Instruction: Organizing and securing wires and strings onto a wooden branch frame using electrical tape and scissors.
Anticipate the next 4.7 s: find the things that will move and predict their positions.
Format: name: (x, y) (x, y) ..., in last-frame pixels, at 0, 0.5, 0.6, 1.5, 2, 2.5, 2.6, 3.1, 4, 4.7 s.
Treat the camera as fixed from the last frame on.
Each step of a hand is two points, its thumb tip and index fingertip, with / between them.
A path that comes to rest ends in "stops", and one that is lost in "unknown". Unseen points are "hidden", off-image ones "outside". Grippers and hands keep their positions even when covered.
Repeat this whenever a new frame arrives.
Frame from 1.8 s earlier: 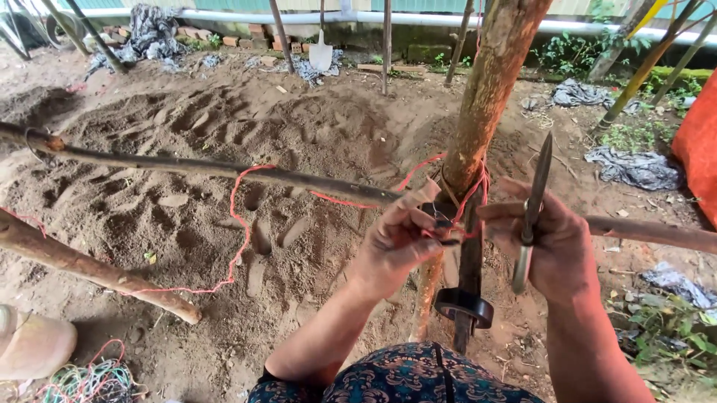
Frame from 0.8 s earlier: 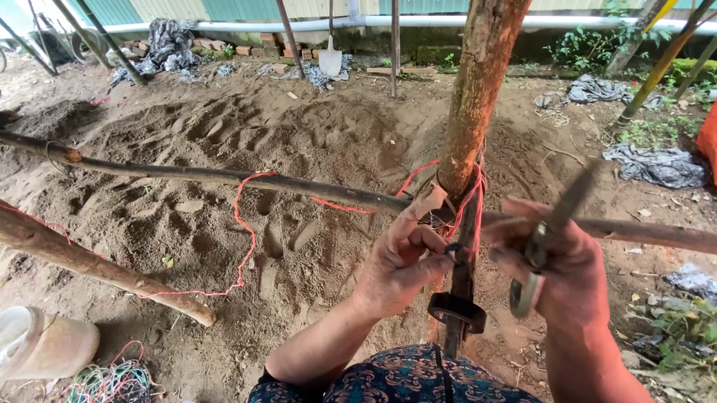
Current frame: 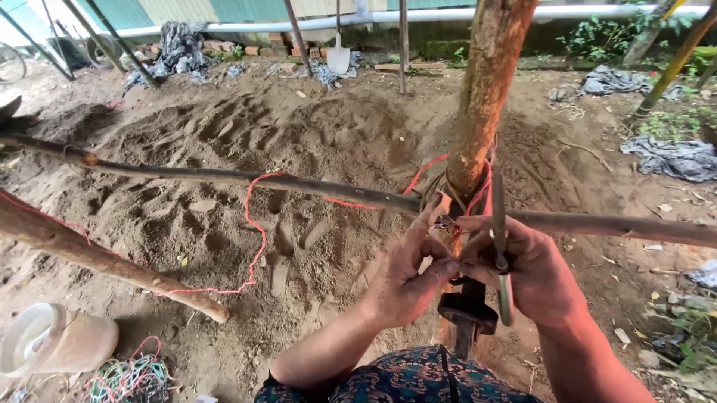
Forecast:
large metal scissors: (501, 246) (526, 251) (517, 260) (532, 246) (537, 248) (527, 236) (525, 238) (515, 258) (489, 246) (382, 208)
red wire with black taped splice: (454, 241) (455, 256) (460, 263) (465, 268) (467, 267) (459, 240) (460, 245) (434, 256) (411, 249) (375, 228)
left hand: (453, 267)/(432, 204) (448, 266)/(427, 211) (451, 270)/(428, 215) (454, 279)/(442, 255) (454, 272)/(449, 246) (442, 250)/(433, 191) (442, 254)/(430, 194) (420, 258)/(410, 244) (403, 255)/(373, 200) (374, 235)/(362, 220)
right hand: (466, 273)/(462, 226) (483, 262)/(489, 213) (479, 269)/(485, 217) (488, 267)/(497, 248) (520, 244)/(502, 218) (485, 259)/(492, 224) (482, 263)/(488, 221) (475, 274)/(479, 226) (461, 246)/(454, 201) (382, 222)/(367, 198)

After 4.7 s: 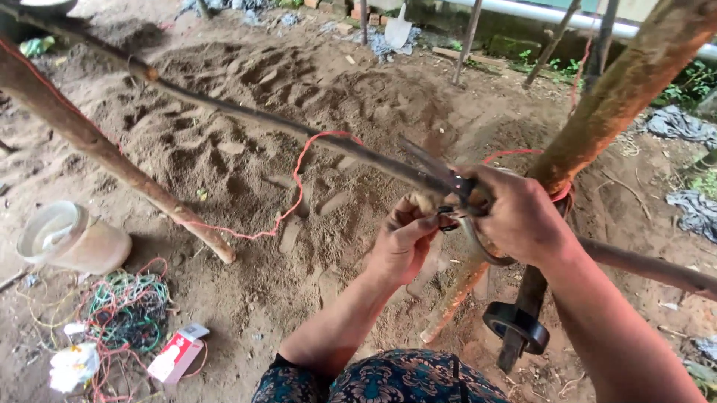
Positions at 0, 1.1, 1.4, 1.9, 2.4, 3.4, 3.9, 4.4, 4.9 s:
large metal scissors: (462, 196) (471, 203) (473, 198) (477, 198) (582, 176) (628, 274) (625, 274) (594, 256) (598, 258)
red wire with black taped splice: (444, 215) (456, 225) (456, 225) (461, 220) (476, 219) (520, 215) (546, 253) (553, 261) (554, 245)
left hand: (438, 221)/(429, 203) (448, 217)/(437, 177) (446, 215)/(436, 179) (453, 212)/(441, 172) (466, 220)/(453, 166) (493, 220)/(491, 189) (511, 263)/(500, 243) (527, 279)/(527, 235) (514, 251)/(514, 201)
right hand: (457, 211)/(448, 182) (470, 222)/(458, 203) (473, 222)/(459, 200) (482, 218)/(464, 189) (576, 208)/(554, 141) (636, 291)/(639, 267) (632, 269)/(622, 314) (585, 239)/(569, 266) (708, 290)/(699, 268)

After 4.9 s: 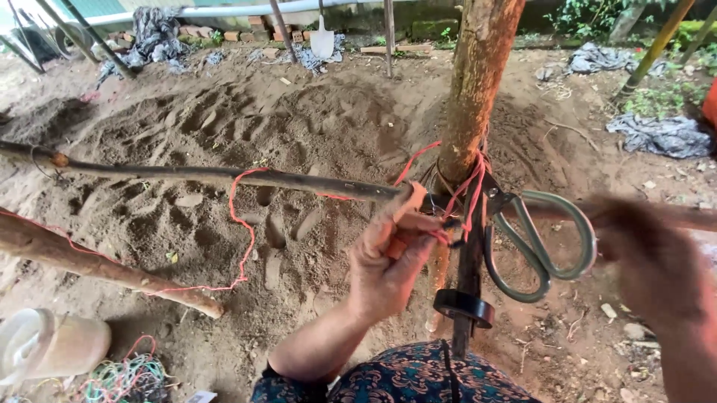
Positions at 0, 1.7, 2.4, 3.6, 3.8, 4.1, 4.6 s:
red wire with black taped splice: (451, 228) (372, 229) (376, 227) (381, 238) (384, 238) (382, 234) (377, 222)
left hand: (425, 243)/(400, 200) (372, 232)/(375, 185) (368, 227)/(359, 195) (370, 237)/(364, 217) (378, 241)/(370, 226) (379, 241)/(372, 225) (369, 227)/(362, 213)
right hand: (611, 221)/(598, 204) (499, 355)/(497, 356) (378, 236)/(382, 228) (386, 247)/(388, 238) (389, 245)/(391, 237) (388, 236)/(387, 228) (392, 227)/(391, 221)

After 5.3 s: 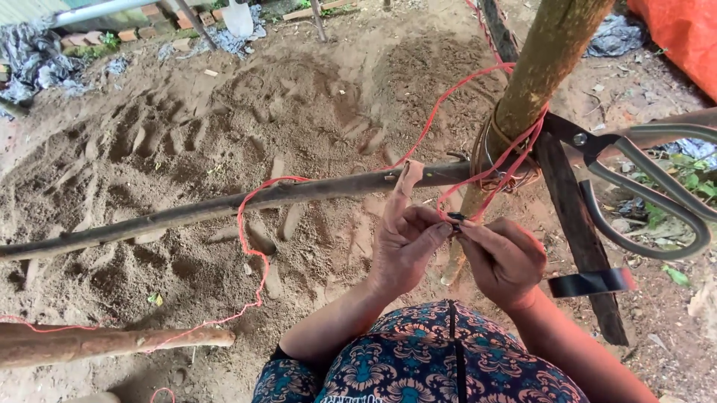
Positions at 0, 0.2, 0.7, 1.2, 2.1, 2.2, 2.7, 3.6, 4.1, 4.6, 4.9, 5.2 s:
red wire with black taped splice: (455, 218) (457, 222) (452, 202) (446, 202) (449, 198) (448, 192) (459, 178) (454, 189) (459, 192) (452, 196) stops
left hand: (453, 230)/(414, 167) (452, 234)/(410, 169) (445, 216)/(411, 160) (441, 213)/(410, 158) (457, 215)/(391, 152) (454, 204)/(384, 148) (455, 201)/(395, 144) (447, 210)/(419, 152) (453, 210)/(420, 137) (444, 209)/(409, 140) (446, 209)/(416, 146) (452, 215)/(406, 139)
right hand: (462, 228)/(462, 227) (459, 227)/(461, 227) (455, 211)/(456, 208) (451, 216)/(447, 210) (469, 202)/(462, 192) (470, 199)/(465, 188) (483, 187)/(478, 175) (458, 214)/(482, 182) (465, 206)/(473, 178) (460, 206)/(467, 179) (454, 209)/(466, 179) (463, 215)/(463, 190)

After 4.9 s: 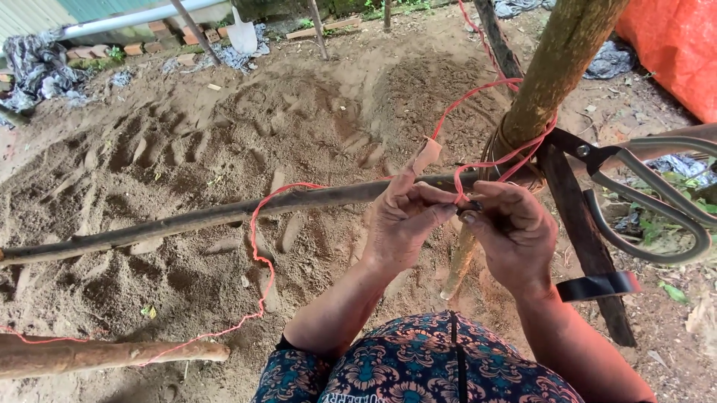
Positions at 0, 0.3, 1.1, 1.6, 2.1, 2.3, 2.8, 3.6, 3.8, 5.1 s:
red wire with black taped splice: (465, 203) (469, 204) (469, 215) (480, 211) (473, 212) (467, 208) (460, 212) (455, 216) (452, 215) (503, 250)
left hand: (459, 214)/(429, 153) (465, 218)/(421, 145) (471, 227)/(428, 154) (476, 216)/(473, 204) (467, 222)/(451, 183) (460, 217)/(457, 201) (458, 217)/(411, 157) (460, 220)/(429, 159) (457, 221)/(427, 161) (446, 135)/(437, 133)
right hand: (465, 213)/(477, 185) (476, 219)/(476, 195) (486, 217)/(480, 212) (489, 215)/(487, 210) (486, 216)/(487, 207) (483, 214)/(476, 201) (473, 218)/(476, 209) (464, 217)/(454, 210) (451, 228)/(452, 211) (510, 260)/(512, 266)

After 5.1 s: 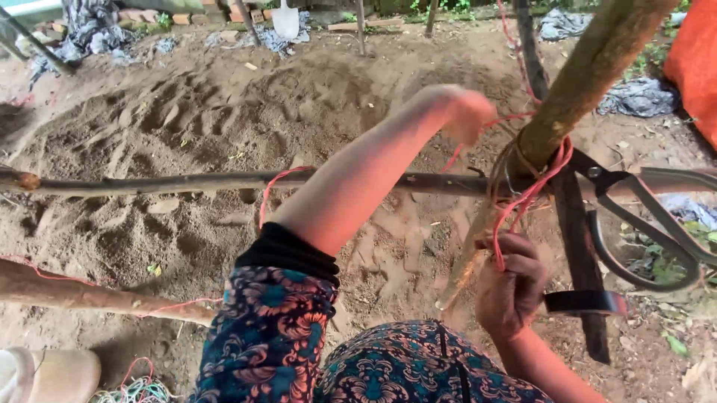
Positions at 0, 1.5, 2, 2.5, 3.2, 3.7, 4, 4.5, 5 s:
red wire with black taped splice: (499, 252) (518, 209) (462, 224) (440, 204) (442, 218) (439, 230) (444, 221) (450, 219) (451, 221)
right hand: (502, 260)/(502, 265) (514, 222)/(559, 187) (462, 229)/(467, 208) (452, 208)/(444, 192) (451, 221)/(455, 201) (436, 227)/(443, 214) (450, 227)/(458, 210) (448, 258)/(445, 248) (391, 274)/(390, 288)

